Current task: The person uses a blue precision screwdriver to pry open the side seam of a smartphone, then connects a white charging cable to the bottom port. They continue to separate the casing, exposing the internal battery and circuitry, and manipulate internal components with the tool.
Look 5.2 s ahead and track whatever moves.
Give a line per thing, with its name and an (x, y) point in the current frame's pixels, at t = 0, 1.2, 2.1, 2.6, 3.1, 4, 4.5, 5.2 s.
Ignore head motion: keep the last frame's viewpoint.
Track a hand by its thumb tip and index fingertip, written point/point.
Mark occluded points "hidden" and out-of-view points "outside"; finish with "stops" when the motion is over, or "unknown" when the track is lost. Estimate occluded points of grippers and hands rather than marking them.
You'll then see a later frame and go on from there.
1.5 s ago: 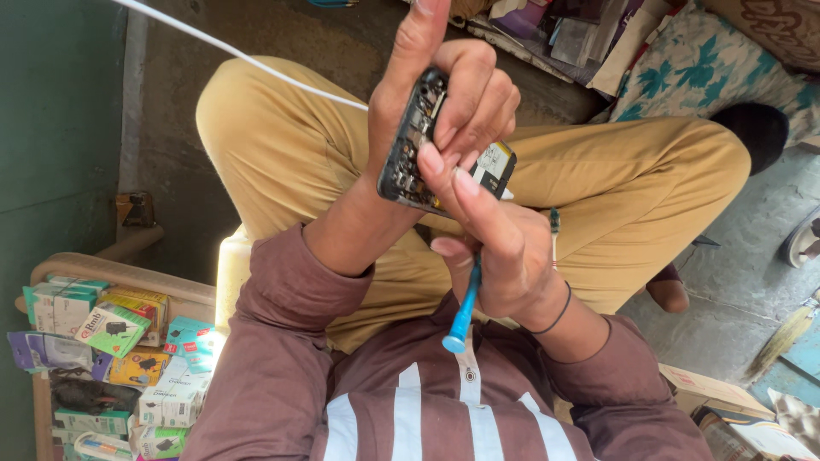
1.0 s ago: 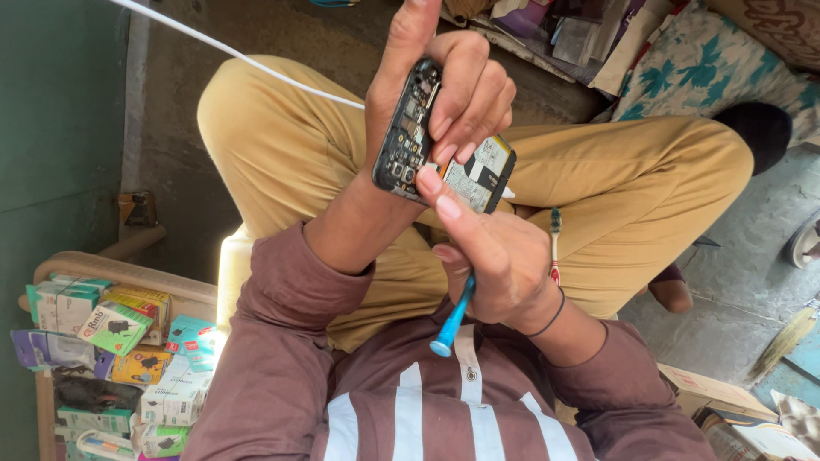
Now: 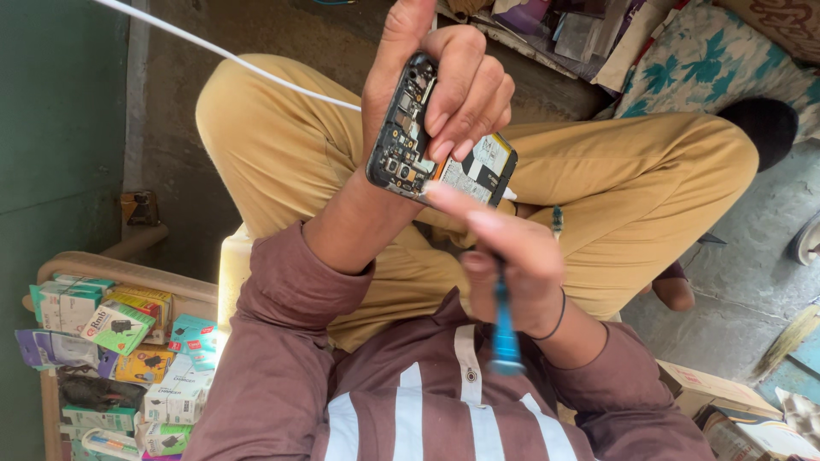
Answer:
opened black smartphone: (441, 143) (428, 142) (435, 146) (429, 147) (428, 141) (436, 149) (542, 88) (553, 78)
blue precision screwdriver: (504, 320) (740, 203) (622, 208) outside hidden hidden hidden hidden
red and white toothbrush: (557, 230) (557, 230) (613, 243) outside hidden hidden hidden hidden
white charging cable: (256, 69) (269, 84) (245, 66) (222, 59) (194, 40) (193, 62) (200, 79) (218, 86)
left hand: outside/(421, 117) outside/(406, 106) outside/(404, 114) outside/(398, 114) outside/(398, 101) outside/(421, 111) outside (564, 92)/(563, 42)
right hand: (476, 232)/(493, 214) (712, 186)/(661, 192) (598, 213)/(580, 219) (767, 109)/(738, 103) unknown

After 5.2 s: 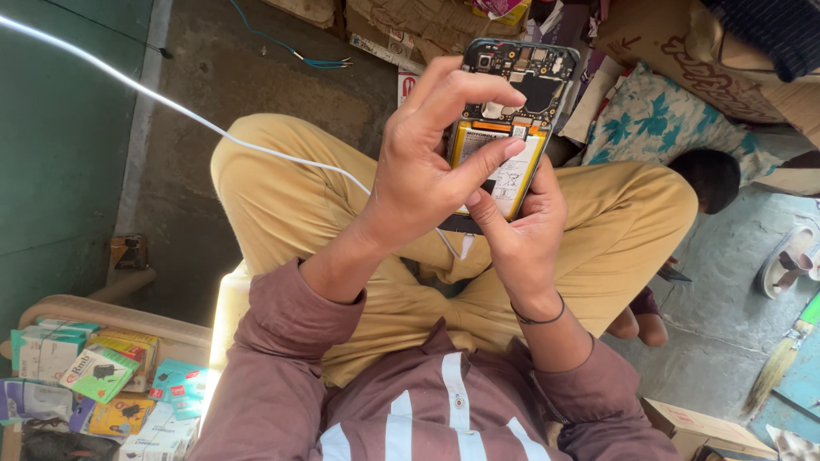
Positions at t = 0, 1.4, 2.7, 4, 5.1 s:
opened black smartphone: (506, 134) (516, 129) (491, 133) (407, 158) (479, 120)
white charging cable: (237, 141) (241, 132) (254, 127) (204, 137) (270, 160)
left hand: (513, 145)/(506, 109) (516, 153)/(512, 132) (502, 156)/(462, 121) (346, 173)/(466, 67) (476, 124)/(432, 98)
right hand: (468, 190)/(498, 146) (536, 144)/(552, 139) (471, 207)/(516, 180) (407, 265)/(410, 251) (472, 227)/(492, 197)

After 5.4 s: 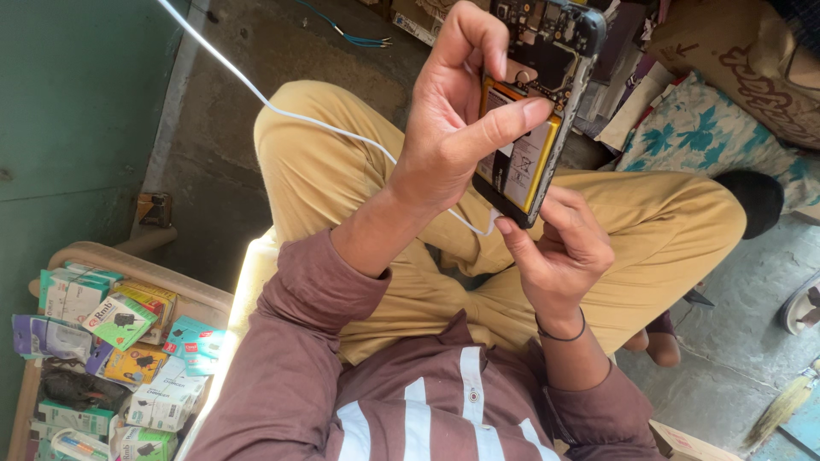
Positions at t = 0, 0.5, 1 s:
opened black smartphone: (533, 109) (527, 110) (480, 130)
white charging cable: (316, 125) (312, 124) (293, 109)
left hand: (535, 113)/(490, 81) (533, 106)/(482, 74) (474, 119)/(459, 62)
right hand: (500, 221)/(528, 192) (498, 214)/(530, 186) (468, 235)/(494, 218)

